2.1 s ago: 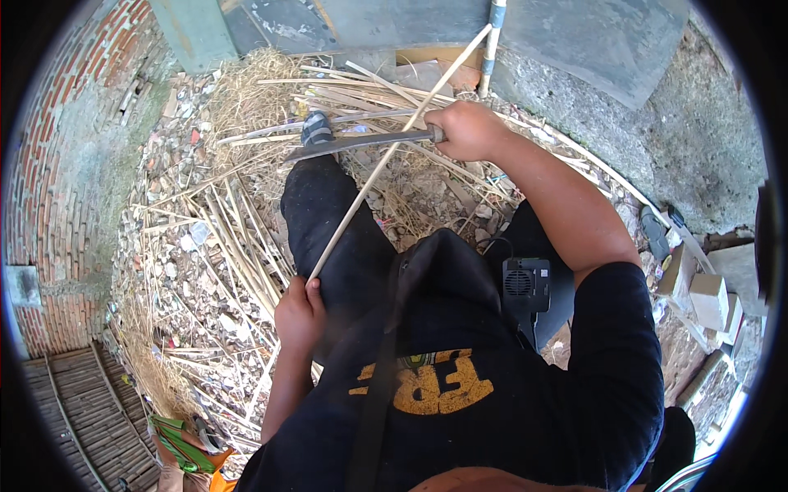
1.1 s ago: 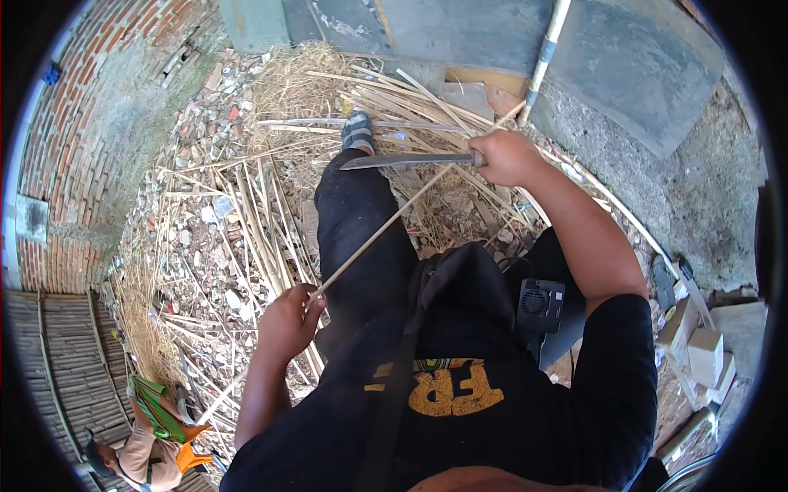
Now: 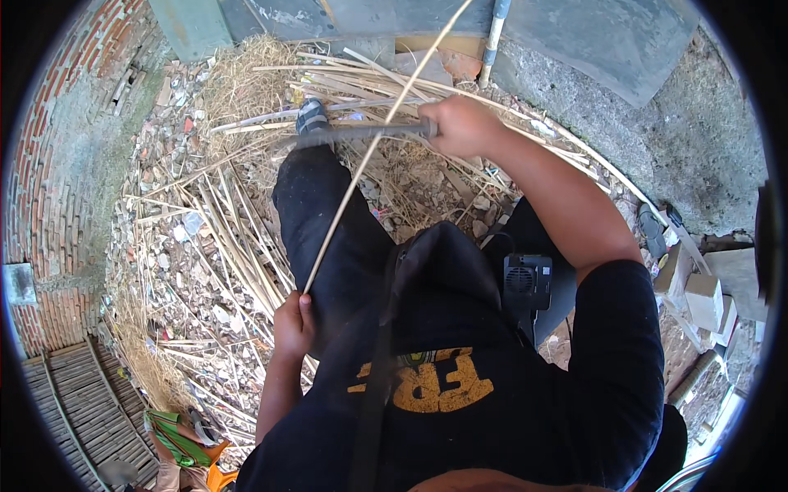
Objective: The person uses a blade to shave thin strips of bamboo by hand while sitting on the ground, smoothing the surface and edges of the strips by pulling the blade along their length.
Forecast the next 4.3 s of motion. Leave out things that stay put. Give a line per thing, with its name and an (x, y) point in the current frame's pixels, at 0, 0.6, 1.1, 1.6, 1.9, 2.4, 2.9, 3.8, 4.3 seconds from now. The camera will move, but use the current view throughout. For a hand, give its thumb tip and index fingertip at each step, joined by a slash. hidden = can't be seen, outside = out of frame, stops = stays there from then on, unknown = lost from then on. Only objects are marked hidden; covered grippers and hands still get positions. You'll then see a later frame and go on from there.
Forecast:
long machete knife: (363, 132) (362, 112) (373, 101) (406, 50) (378, 104) (408, 49) (448, 27) (375, 81) (354, 120)
long thin bamboo strip: (356, 178) (354, 175) (352, 172) (361, 172) (356, 175) (364, 181) (364, 173) (350, 161) (343, 171)
left hand: (306, 294)/(305, 308) (303, 294)/(302, 309) (302, 290)/(300, 303) (302, 289)/(296, 298) (301, 295)/(296, 302) (296, 299)/(293, 311) (297, 302)/(286, 297) (307, 263)/(303, 279) (304, 271)/(302, 289)
right hand: (436, 135)/(430, 123) (435, 128)/(427, 116) (444, 112)/(440, 103) (460, 95)/(454, 83) (455, 112)/(452, 105) (456, 91)/(457, 71) (446, 82)/(457, 81) (439, 111)/(440, 95) (429, 135)/(429, 124)

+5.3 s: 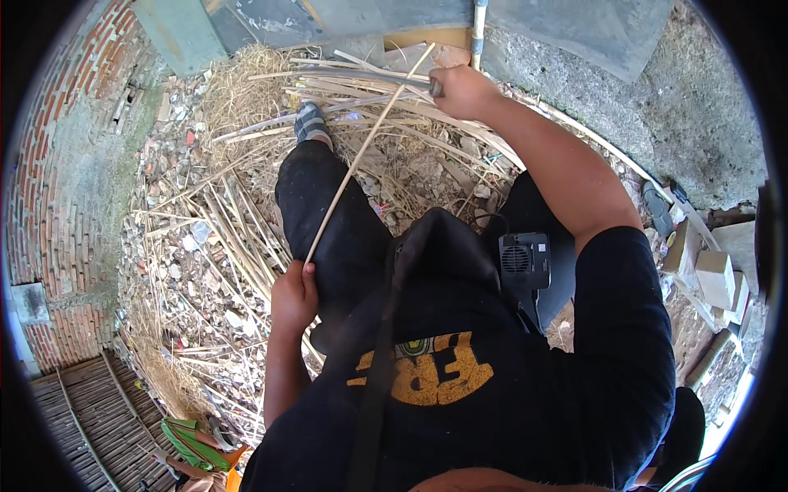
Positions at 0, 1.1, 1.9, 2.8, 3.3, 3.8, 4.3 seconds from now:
long machete knife: (374, 76) (377, 69) (361, 106) (383, 56) (404, 40) (403, 45) (356, 128)
left hand: (309, 263)/(305, 277) (305, 258)/(305, 276) (303, 260)/(304, 278) (301, 259)/(302, 278) (299, 259)/(302, 281) (294, 281)/(282, 287) (305, 267)/(303, 284)
right hand: (440, 96)/(435, 88) (444, 91)/(439, 81) (436, 105)/(429, 96) (454, 80)/(445, 72) (465, 68)/(462, 56) (460, 72)/(462, 63) (426, 126)/(423, 112)

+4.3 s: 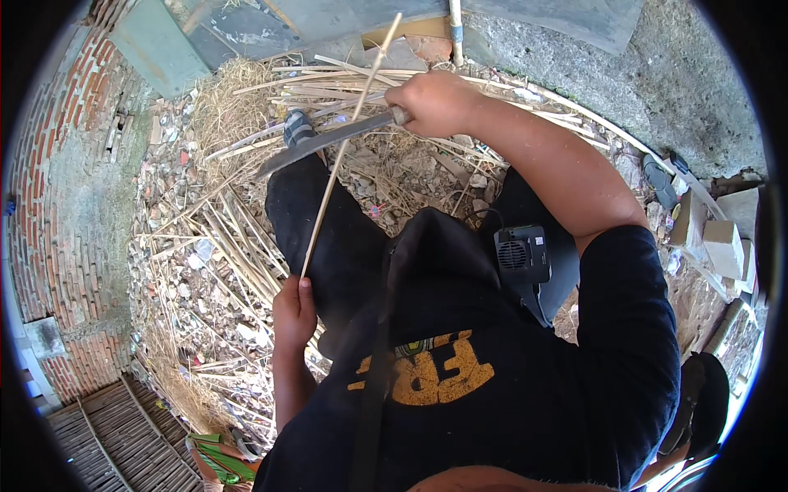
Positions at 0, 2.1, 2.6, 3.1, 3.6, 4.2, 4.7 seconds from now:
long machete knife: (340, 133) (354, 114) (350, 131) (345, 129) (345, 129) (349, 160) (340, 140)
left hand: (305, 277)/(305, 293) (316, 268)/(310, 283) (312, 273)/(306, 284) (313, 273)/(307, 280) (310, 270)/(306, 277) (307, 279)/(306, 288) (313, 281)/(312, 291)
right hand: (411, 123)/(406, 109) (433, 117)/(428, 101) (429, 110)/(421, 100) (423, 116)/(420, 105) (421, 118)/(416, 112) (422, 131)/(413, 122) (416, 131)/(411, 122)

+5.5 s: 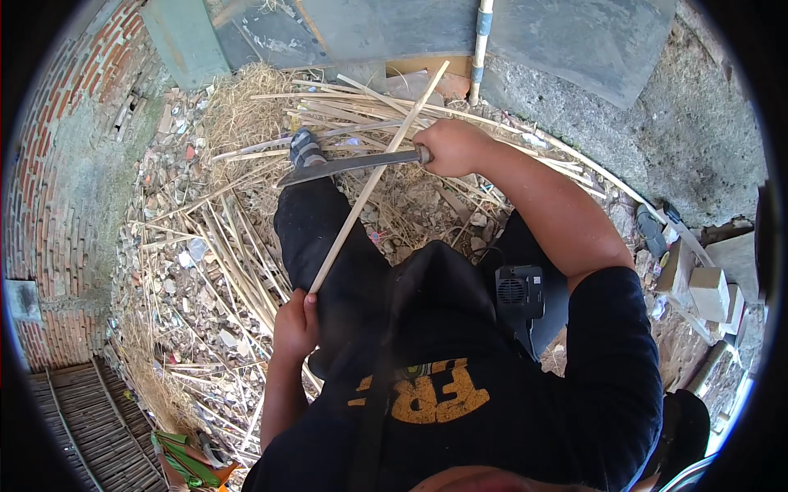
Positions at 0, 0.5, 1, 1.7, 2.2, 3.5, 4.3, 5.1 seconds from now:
long machete knife: (359, 161) (370, 151) (385, 118) (371, 155) (354, 148) (365, 168) (349, 160) (353, 164)
long thin bamboo strip: (359, 203) (363, 197) (364, 200) (366, 198) (349, 198) (360, 181) (350, 173) (357, 169)
left hand: (312, 294)/(308, 307) (311, 293)/(308, 307) (310, 292)/(306, 307) (313, 288)/(307, 304) (315, 294)/(311, 308) (311, 289)/(306, 302) (307, 283)/(303, 296) (310, 277)/(303, 288)
right hand: (433, 163)/(429, 155) (437, 153)/(438, 143) (449, 141)/(450, 128) (447, 159)/(450, 142) (427, 162)/(424, 152) (429, 173)/(426, 161) (412, 178)/(410, 160) (422, 171)/(415, 157)

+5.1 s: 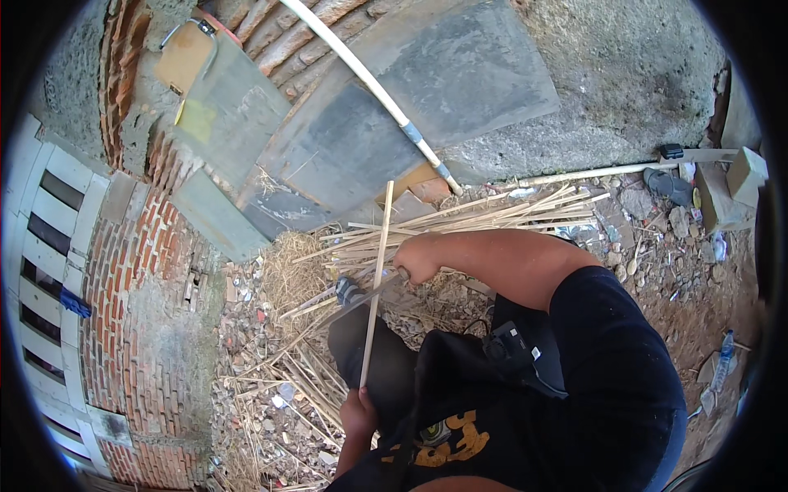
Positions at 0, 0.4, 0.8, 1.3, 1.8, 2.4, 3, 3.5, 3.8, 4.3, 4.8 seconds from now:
long machete knife: (363, 298) (367, 295) (370, 304) (365, 307) (361, 309) (364, 306) (365, 310) (367, 280) (370, 292) (365, 247) (369, 238)
right hand: (416, 282)/(408, 273) (413, 284)/(402, 270) (412, 277)/(402, 270) (408, 283)/(391, 273) (403, 287)/(391, 272) (412, 289)/(402, 279) (416, 287)/(407, 278) (417, 271)/(414, 264) (415, 278)/(414, 270) (415, 246)/(412, 241) (418, 242)/(416, 237)

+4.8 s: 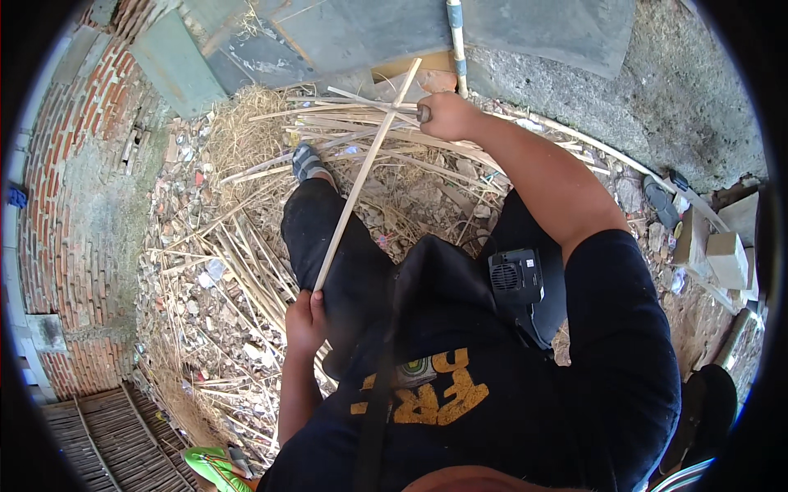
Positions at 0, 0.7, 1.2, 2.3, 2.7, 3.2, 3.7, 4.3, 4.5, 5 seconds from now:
long machete knife: (368, 105) (358, 124) (354, 114) (388, 68) (353, 141) (371, 108) (380, 84) (349, 162) (362, 117) (364, 110)
right hand: (425, 127)/(423, 121) (423, 144)/(420, 139) (420, 127)/(417, 119) (445, 95)/(443, 92) (420, 140)/(415, 135) (432, 119)/(430, 114) (438, 105)/(432, 99) (420, 148)/(414, 144) (426, 127)/(421, 121) (431, 122)/(426, 116)

